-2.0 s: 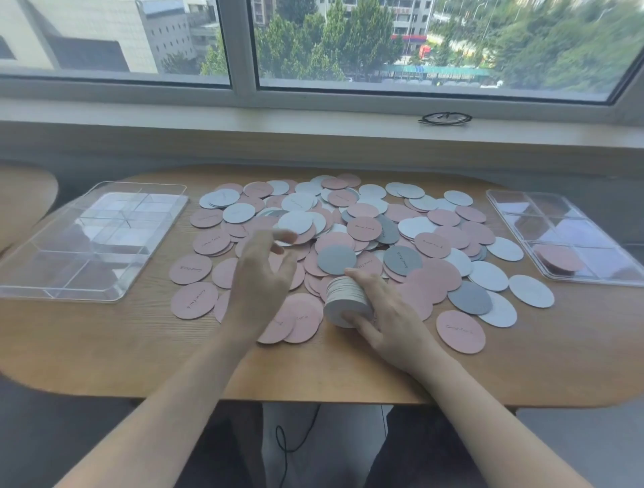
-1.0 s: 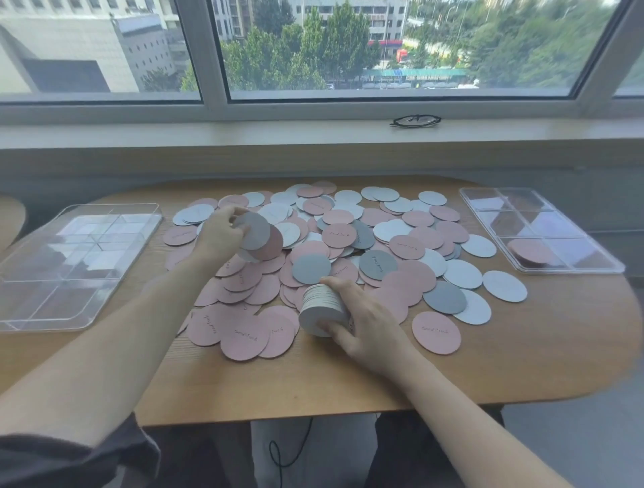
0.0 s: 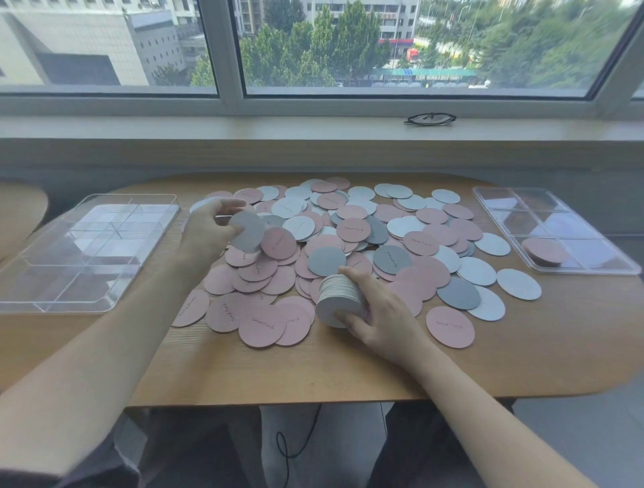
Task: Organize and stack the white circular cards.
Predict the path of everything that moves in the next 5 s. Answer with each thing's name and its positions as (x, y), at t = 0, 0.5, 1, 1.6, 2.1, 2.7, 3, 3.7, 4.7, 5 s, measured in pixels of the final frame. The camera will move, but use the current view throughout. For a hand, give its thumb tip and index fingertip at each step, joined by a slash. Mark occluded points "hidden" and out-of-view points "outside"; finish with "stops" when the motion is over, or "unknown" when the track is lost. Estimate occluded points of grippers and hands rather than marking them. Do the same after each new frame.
white round card: (245, 231) (258, 246) (308, 268) (321, 276) hidden hidden hidden hidden hidden hidden
white round card: (299, 227) (299, 227) (299, 227) (299, 227) (299, 227) (299, 227) (299, 227) (308, 219) (299, 254) (320, 269)
left hand: (240, 227)/(245, 204) (245, 236)/(254, 217) (303, 261)/(305, 246) (316, 277)/(320, 268) (331, 308)/(333, 272) (334, 304)/(330, 264) (295, 231)/(297, 220) (296, 221)/(300, 217) (284, 249)/(290, 238) (309, 274)/(313, 260)

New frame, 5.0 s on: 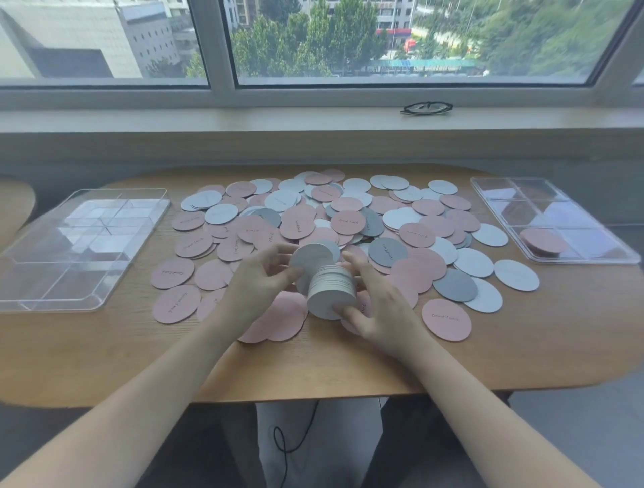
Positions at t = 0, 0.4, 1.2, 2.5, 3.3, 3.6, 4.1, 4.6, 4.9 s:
stack of white round cards: (331, 293) (330, 287) (333, 293) (336, 305) stops
white round card: (484, 296) (484, 296) (484, 296) (375, 274) hidden hidden hidden hidden hidden
white round card: (516, 275) (516, 275) (516, 275) (516, 275) (516, 275) (509, 272) (494, 281) (348, 274) hidden
left hand: (301, 268)/(305, 254) (334, 300)/(330, 265) (331, 307)/(327, 262) (334, 321)/(335, 282) (341, 319)/(324, 255) (340, 320)/(329, 259) (339, 322)/(330, 263) stops
right hand: (336, 307)/(343, 252) (337, 305)/(343, 258) (362, 302)/(347, 263) (395, 270)/(395, 259) (363, 290)/(363, 259) (484, 270)/(504, 253) (502, 275)/(506, 285) (367, 256)/(362, 261) (340, 278)/(333, 272)

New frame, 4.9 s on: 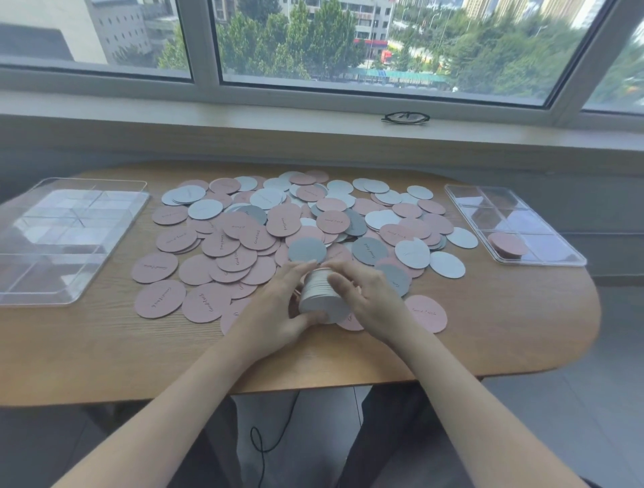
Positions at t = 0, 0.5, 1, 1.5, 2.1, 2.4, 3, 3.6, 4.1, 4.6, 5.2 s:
white round card: (447, 265) (441, 262) (444, 270) (347, 269) hidden hidden hidden hidden hidden hidden hidden
white round card: (413, 254) (413, 254) (413, 254) (413, 254) (410, 251) (409, 251) (425, 252) (445, 244) (359, 257) hidden hidden
left hand: (328, 315)/(320, 262) (327, 314)/(319, 269) (326, 313)/(319, 270) (325, 314)/(320, 265) (325, 313)/(318, 263) (326, 313)/(319, 265) (327, 313)/(320, 268) (328, 313)/(319, 266) (324, 314)/(308, 249) (326, 311)/(308, 254) (325, 309)/(316, 260)
right hand: (329, 272)/(321, 267) (429, 267)/(439, 252) (438, 267)/(443, 273) (363, 255)/(354, 260) (412, 254)/(428, 248) (409, 250)/(427, 251) (422, 249)/(438, 242) (448, 238)/(457, 234) (361, 255)/(370, 236) (322, 274)/(321, 246) (381, 249)/(385, 237)

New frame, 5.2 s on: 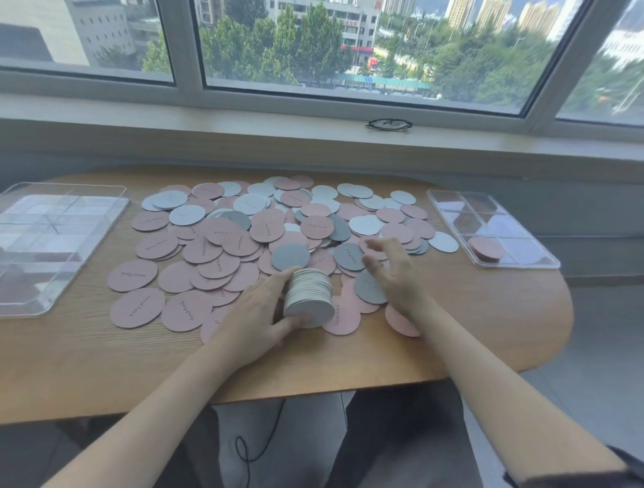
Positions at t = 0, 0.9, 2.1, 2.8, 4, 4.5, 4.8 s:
stack of white round cards: (309, 298) (308, 297) (305, 297) (299, 293) stops
white round card: (443, 241) (415, 252) hidden hidden hidden hidden hidden
gray round card: (290, 257) (290, 257) (290, 257) (341, 265) hidden (348, 276) (348, 276)
left hand: (308, 315)/(298, 266) (309, 316)/(300, 268) (306, 318)/(291, 280) (302, 312)/(285, 276) (302, 311)/(287, 254) stops
right hand: (363, 254)/(367, 242) (430, 244)/(434, 257) (312, 241)/(305, 231) (327, 270)/(323, 245) (316, 265)/(299, 267) (301, 250)/(302, 244) (321, 223)/(318, 223)

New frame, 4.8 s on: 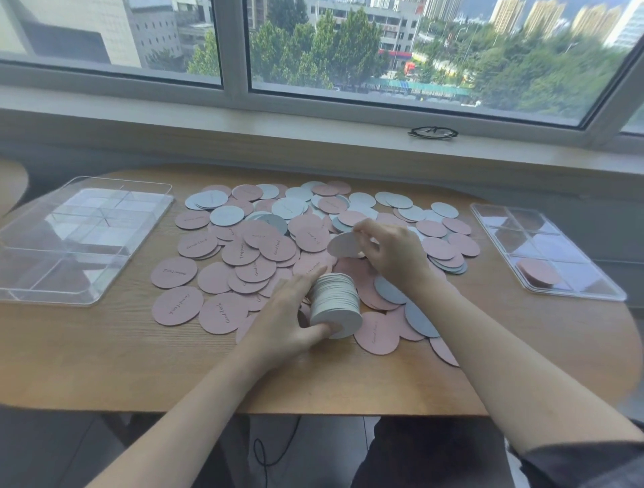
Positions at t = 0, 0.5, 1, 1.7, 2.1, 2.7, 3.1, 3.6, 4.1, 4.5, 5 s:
white round card: hidden hidden hidden (353, 245) (357, 238) (368, 245) hidden hidden hidden hidden hidden
right hand: (362, 233)/(359, 233) (357, 281)/(344, 285) (345, 230)/(357, 231) (353, 243)/(368, 254) (368, 245)/(374, 253) (393, 235)/(387, 235) (361, 279)/(351, 277) (336, 319)/(354, 260) (351, 260)/(339, 256) (317, 258)/(336, 251) (328, 253)/(330, 245)

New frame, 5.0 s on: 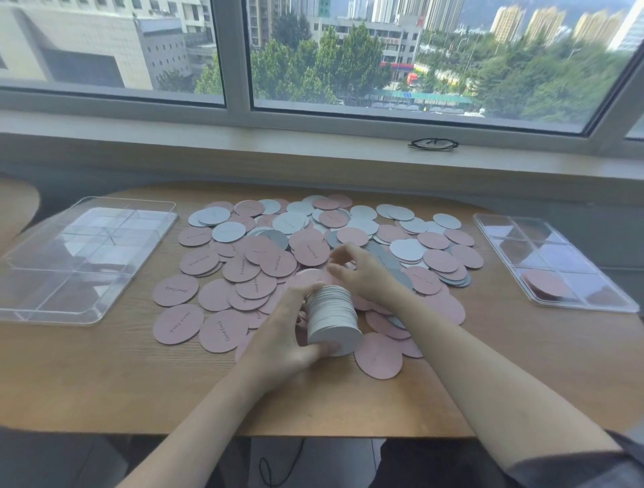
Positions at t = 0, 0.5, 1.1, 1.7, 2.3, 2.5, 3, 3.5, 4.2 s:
white round card: hidden hidden (339, 260) (373, 288) (350, 291) hidden hidden hidden hidden
right hand: (329, 268)/(330, 260) (333, 266)/(351, 248) (340, 266)/(352, 250) (370, 300)/(375, 292) (361, 280)/(356, 284) (354, 278)/(343, 289) (368, 281)/(377, 270) (384, 262)/(389, 259) (339, 269)/(337, 270)

